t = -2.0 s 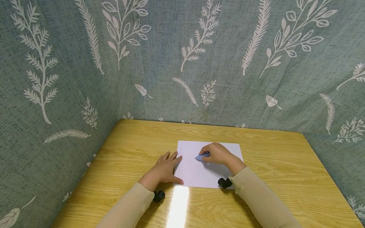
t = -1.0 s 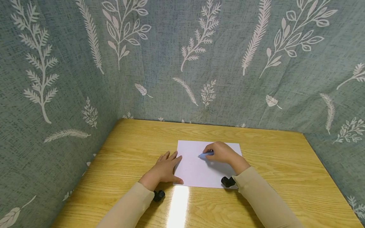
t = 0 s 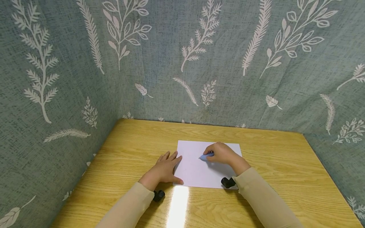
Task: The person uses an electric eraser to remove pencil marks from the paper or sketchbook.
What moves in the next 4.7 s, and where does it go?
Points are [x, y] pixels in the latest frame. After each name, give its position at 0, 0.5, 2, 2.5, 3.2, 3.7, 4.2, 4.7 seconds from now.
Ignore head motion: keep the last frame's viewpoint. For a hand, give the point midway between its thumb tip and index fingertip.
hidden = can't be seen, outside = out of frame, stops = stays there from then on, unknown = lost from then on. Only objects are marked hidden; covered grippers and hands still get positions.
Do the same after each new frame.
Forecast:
light blue electric eraser: [208, 156] [207, 156] [210, 156] [209, 156] [209, 156] [213, 156] [220, 160] [232, 163]
right hand: [200, 157] [199, 157] [203, 157] [202, 157] [202, 157] [205, 157] [211, 159] [224, 162]

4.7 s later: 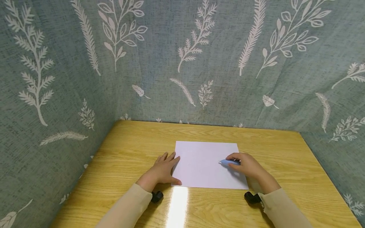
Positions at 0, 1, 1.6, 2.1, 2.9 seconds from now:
light blue electric eraser: [230, 163] [248, 162] [250, 165] stops
right hand: [221, 162] [238, 161] [241, 164] stops

